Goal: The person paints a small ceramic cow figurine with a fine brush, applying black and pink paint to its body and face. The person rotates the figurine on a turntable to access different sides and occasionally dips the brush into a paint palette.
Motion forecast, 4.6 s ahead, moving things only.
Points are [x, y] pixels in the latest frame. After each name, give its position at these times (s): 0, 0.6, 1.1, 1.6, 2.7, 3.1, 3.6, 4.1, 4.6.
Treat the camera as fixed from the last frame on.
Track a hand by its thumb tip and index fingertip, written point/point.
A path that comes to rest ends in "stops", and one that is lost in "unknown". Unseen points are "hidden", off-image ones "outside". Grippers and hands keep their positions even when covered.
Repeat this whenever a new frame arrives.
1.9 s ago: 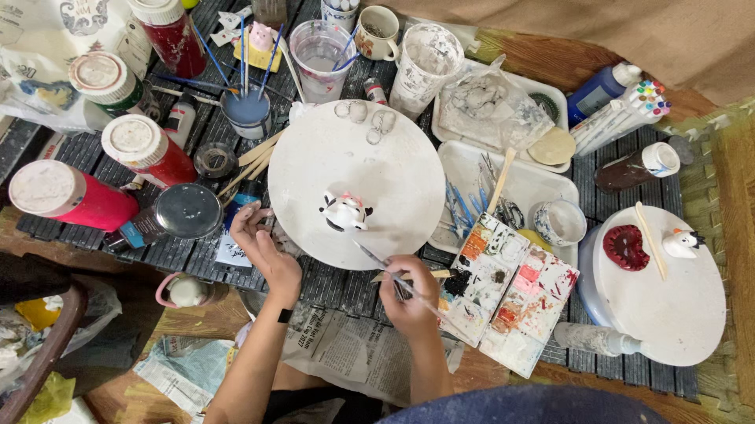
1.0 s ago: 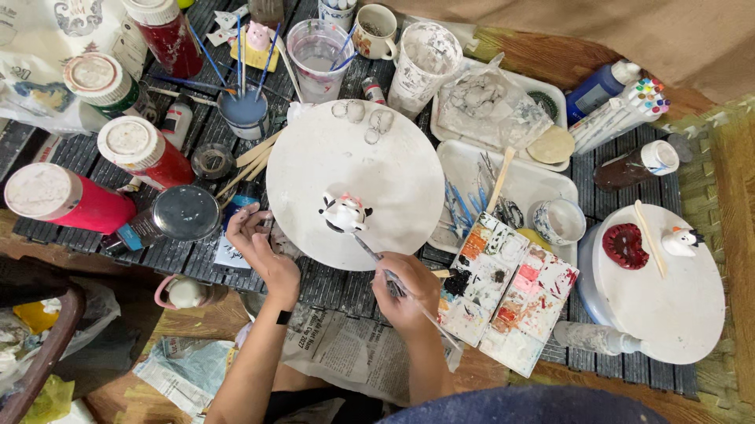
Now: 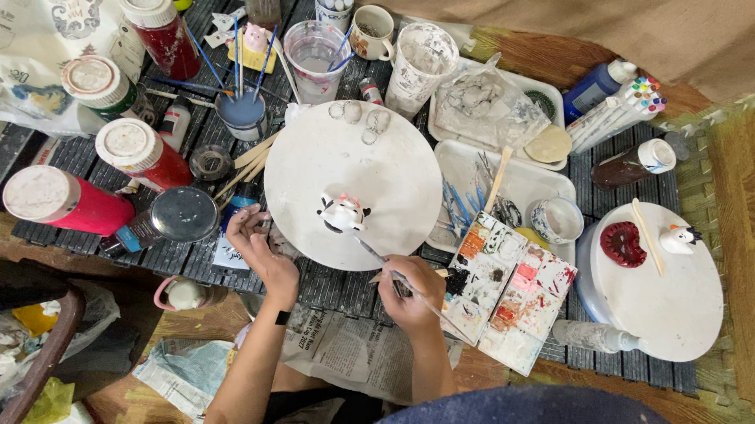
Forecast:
fine paintbrush: [408, 287] [406, 286] [417, 270] [419, 272] [416, 273] [423, 279] [453, 273] [458, 253] [457, 245]
black, white and pink cow figurine: [342, 214] [342, 214] [342, 214] [342, 214] [342, 214] [342, 214] [368, 217] [388, 209] [388, 209]
left hand: [254, 232]/[247, 211] [254, 232]/[248, 211] [255, 232]/[250, 210] [255, 231]/[251, 211] [257, 231]/[251, 210] [257, 231]/[253, 210] [241, 252]/[249, 225] [268, 230]/[264, 204] [267, 229]/[264, 203]
right hand: [384, 267]/[388, 263] [379, 267]/[383, 261] [397, 258]/[401, 256] [390, 252]/[397, 248] [388, 255]/[393, 250] [402, 268]/[402, 266] [449, 268]/[447, 266] [461, 252]/[460, 247] [448, 236]/[447, 233]

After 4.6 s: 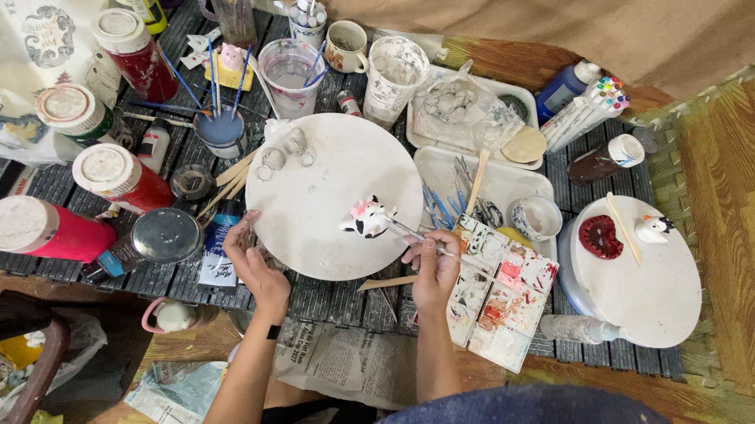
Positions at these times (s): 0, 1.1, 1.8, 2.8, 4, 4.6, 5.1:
fine paintbrush: [439, 249] [437, 256] [439, 250] [511, 270] [502, 275] [579, 365] [580, 380]
large white turntable: [334, 197] [335, 196] [335, 196] [335, 196] [337, 197] [350, 205] [349, 206]
black, white and pink cow figurine: [369, 218] [369, 218] [369, 218] [369, 218] [329, 145] [347, 153] [347, 153]
left hand: [250, 245]/[245, 221] [248, 246]/[247, 221] [249, 246]/[248, 221] [245, 244]/[244, 222] [296, 274]/[290, 252] [292, 253]/[286, 239] [291, 254]/[285, 242]
right hand: [430, 241]/[428, 237] [427, 248]/[426, 243] [433, 243]/[432, 239] [489, 243]/[483, 244] [485, 255]/[481, 256] [552, 348]/[547, 355] [547, 363]/[545, 366]

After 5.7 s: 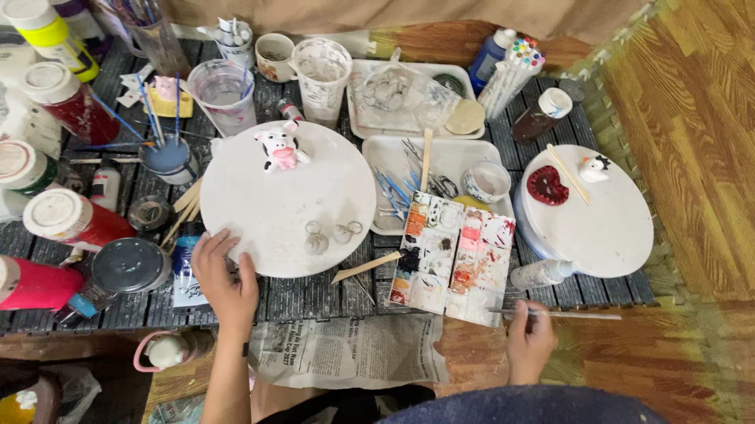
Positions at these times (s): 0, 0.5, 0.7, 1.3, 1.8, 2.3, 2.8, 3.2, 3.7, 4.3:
fine paintbrush: [554, 313] [446, 250] [376, 228] [339, 244] [326, 246] [325, 250] [326, 248] [325, 252] [324, 256] [326, 250]
black, white and pink cow figurine: [280, 147] [249, 178] [249, 197] [253, 210] stops
left hand: [242, 255]/[235, 241] [214, 253]/[201, 242] [234, 249]/[214, 237] [239, 252]/[224, 240] stops
right hand: [521, 305]/[520, 308] [422, 241]/[423, 242] [351, 217]/[348, 221] [305, 223]/[302, 220] [294, 227]/[292, 223] [288, 228]/[288, 225] [294, 230]/[292, 228] [297, 232]/[298, 225] [288, 233]/[293, 224] [302, 232]/[305, 226]

